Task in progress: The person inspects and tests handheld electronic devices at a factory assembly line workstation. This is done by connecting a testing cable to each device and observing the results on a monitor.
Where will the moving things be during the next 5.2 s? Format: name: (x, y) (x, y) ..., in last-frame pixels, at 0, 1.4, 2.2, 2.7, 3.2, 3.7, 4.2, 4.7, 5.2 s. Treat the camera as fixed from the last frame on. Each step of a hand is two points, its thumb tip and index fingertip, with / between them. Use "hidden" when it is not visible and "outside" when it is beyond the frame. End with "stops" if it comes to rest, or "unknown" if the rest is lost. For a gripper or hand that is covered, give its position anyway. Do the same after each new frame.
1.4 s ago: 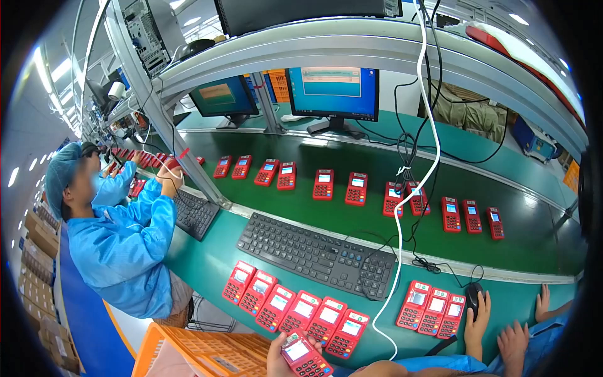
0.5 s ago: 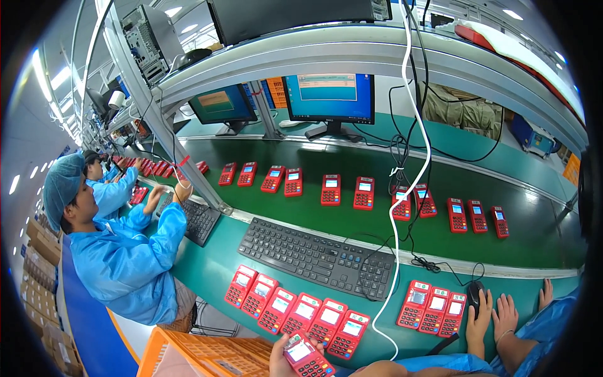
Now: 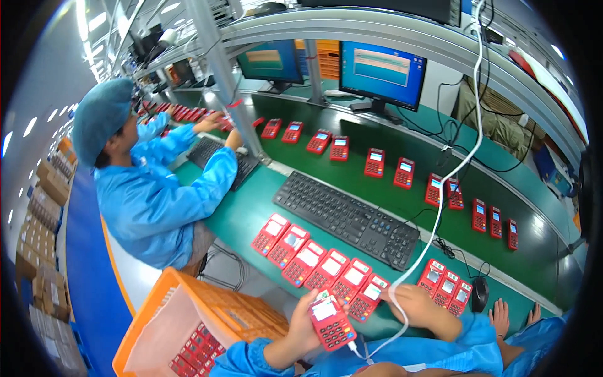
red handheld payment terminal: (331, 320) (312, 307) (359, 308) (353, 308) (357, 304) (358, 300) stops
white test cable: (441, 203) (441, 203) (426, 208) (427, 189) (431, 194) (432, 193) (432, 194) (432, 198) (438, 207)
left hand: (312, 291)/(335, 293) (291, 282)/(314, 283) (343, 279)/(361, 280) (340, 283)/(356, 283) (342, 285)/(363, 280) (349, 292)/(373, 291) (349, 291)/(372, 288) (345, 286)/(374, 284) (329, 276)/(372, 278)
right hand: (391, 307)/(383, 298) outside (369, 324)/(361, 305) (362, 332)/(352, 325) (371, 326)/(360, 318) (372, 325)/(361, 319) (372, 322)/(359, 322) stops

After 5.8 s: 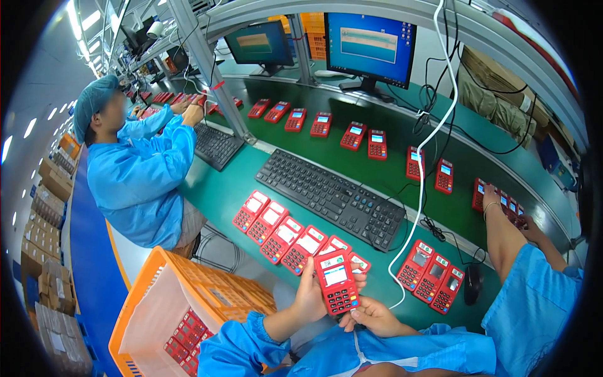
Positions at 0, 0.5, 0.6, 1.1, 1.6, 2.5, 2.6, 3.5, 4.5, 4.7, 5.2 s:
red handheld payment terminal: (337, 283) (341, 284) (340, 287) (339, 293) (336, 289) (294, 259) (306, 264) (316, 252) (312, 253) stops
white test cable: (421, 179) (431, 181) (430, 177) (433, 187) (436, 178) (432, 169) (417, 164) (406, 143) stops
left hand: (306, 257)/(354, 263) (306, 257)/(358, 265) (303, 259)/(359, 267) (300, 267)/(361, 273) (299, 267)/(352, 271) (256, 237)/(305, 236) (268, 240)/(318, 240) (312, 278)/(306, 237) (318, 288)/(300, 235) (313, 288)/(302, 234) (314, 282)/(300, 237)
right hand: (353, 311)/(342, 309) (357, 315)/(346, 310) (357, 318)/(345, 312) (353, 325)/(343, 317) (353, 316)/(344, 309) (339, 275)/(333, 264) (337, 276)/(329, 265) (329, 257)/(328, 236) (333, 283)/(324, 238) (331, 281)/(325, 234) (327, 283)/(322, 235)

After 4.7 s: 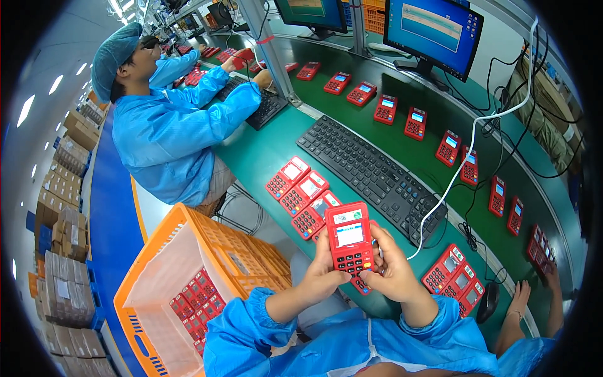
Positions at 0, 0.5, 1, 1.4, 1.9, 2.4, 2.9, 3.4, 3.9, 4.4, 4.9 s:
red handheld payment terminal: (351, 240) (350, 241) (352, 241) (349, 242) (350, 248) (349, 245) (342, 241) (346, 241) (348, 244) (354, 243) (321, 258)
left hand: (344, 278)/(343, 217) (347, 272)/(340, 219) (352, 266)/(343, 220) (350, 271)/(340, 219) (351, 276)/(337, 220) (351, 272)/(337, 217) (350, 269)/(333, 213) (352, 272)/(336, 216) (349, 273)/(335, 216) (358, 268)/(340, 217) (325, 248)/(330, 218)
right hand: (364, 273)/(368, 222) (359, 275)/(364, 222) (361, 275)/(367, 221) (361, 274)/(367, 221) (367, 267)/(365, 227) (369, 259)/(367, 223) (374, 253)/(369, 231) (367, 261)/(367, 229) (366, 262)/(367, 231) (373, 261)/(371, 233) (383, 255)/(376, 233)

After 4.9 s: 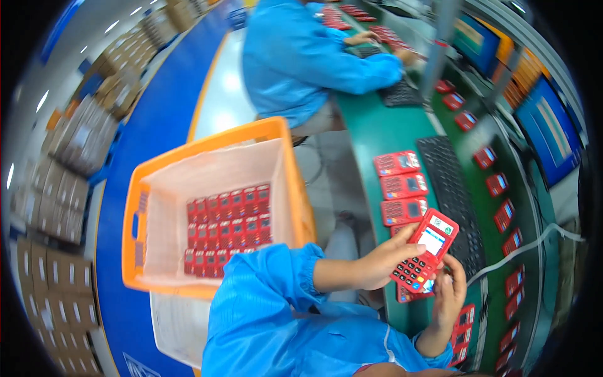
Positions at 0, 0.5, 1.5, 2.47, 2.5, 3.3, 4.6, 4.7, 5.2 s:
red handheld payment terminal: (425, 251) (263, 232) (280, 264) (280, 264) (280, 264) hidden hidden hidden hidden
red handheld payment terminal: (265, 228) (265, 228) (272, 226) (297, 216) (306, 221) (431, 265) (411, 253) (412, 252) (406, 255)
white test cable: (532, 245) (528, 254) (525, 257) (532, 254) (533, 258) (539, 255) (528, 258) stops
left hand: (421, 244)/(426, 222) (266, 228)/(268, 229) (283, 233)/(267, 234) (310, 250)/(305, 207) (319, 257)/(314, 212) (422, 285)/(428, 236) (384, 225)/(420, 249) (386, 225)/(420, 250) (377, 230)/(412, 255)
right hand: (443, 277)/(445, 257) (441, 279)/(446, 259) (415, 275)/(418, 264) (398, 303)/(400, 288) (399, 307)/(401, 289) (428, 307)/(420, 301) (408, 292)/(403, 276) (409, 291)/(403, 276) (404, 288)/(414, 265)

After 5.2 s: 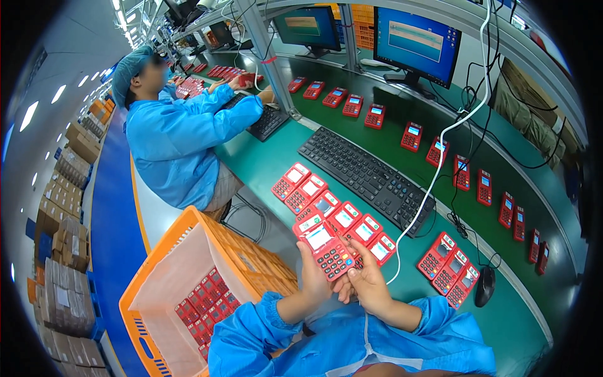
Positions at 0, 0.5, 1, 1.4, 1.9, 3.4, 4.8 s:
red handheld payment terminal: (324, 245) (308, 236) (312, 237) (319, 240) (342, 243) (319, 235) (359, 258)
white test cable: (440, 162) (441, 143) stops
left hand: (293, 242)/(340, 240) (287, 232)/(305, 218) (292, 228)/(317, 222) (294, 231)/(324, 224) (317, 228)/(353, 232) (294, 226)/(327, 220) (342, 236)/(372, 241)
right hand: (350, 269)/(350, 246) (343, 185)/(345, 185) (343, 192)/(342, 182) (343, 258)/(335, 234) (358, 277)/(344, 245) (360, 213)/(357, 201) (372, 250)/(372, 227)

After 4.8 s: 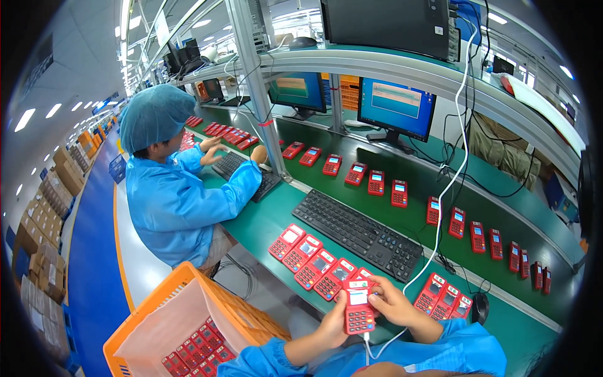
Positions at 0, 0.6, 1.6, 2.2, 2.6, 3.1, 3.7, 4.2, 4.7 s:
red handheld payment terminal: hidden hidden hidden (265, 365) (271, 361) (236, 337) (398, 319) (382, 302) (375, 305)
red handheld payment terminal: (359, 306) (394, 325) (402, 304) stops
left hand: (341, 289)/(369, 290) (386, 305)/(398, 314) (364, 338)/(364, 320) (272, 359)/(263, 355) (277, 359)/(257, 358) (253, 342)/(219, 313) (387, 323)/(382, 278) (371, 326)/(362, 266) (373, 326)/(350, 269)
right hand: (370, 298)/(367, 279) (393, 316)/(401, 307) (371, 356)/(364, 351) (355, 353)/(350, 352) (342, 345)/(333, 343) (308, 363)/(294, 329) (400, 351)/(404, 286) (392, 327)/(385, 283) (386, 334)/(378, 287)

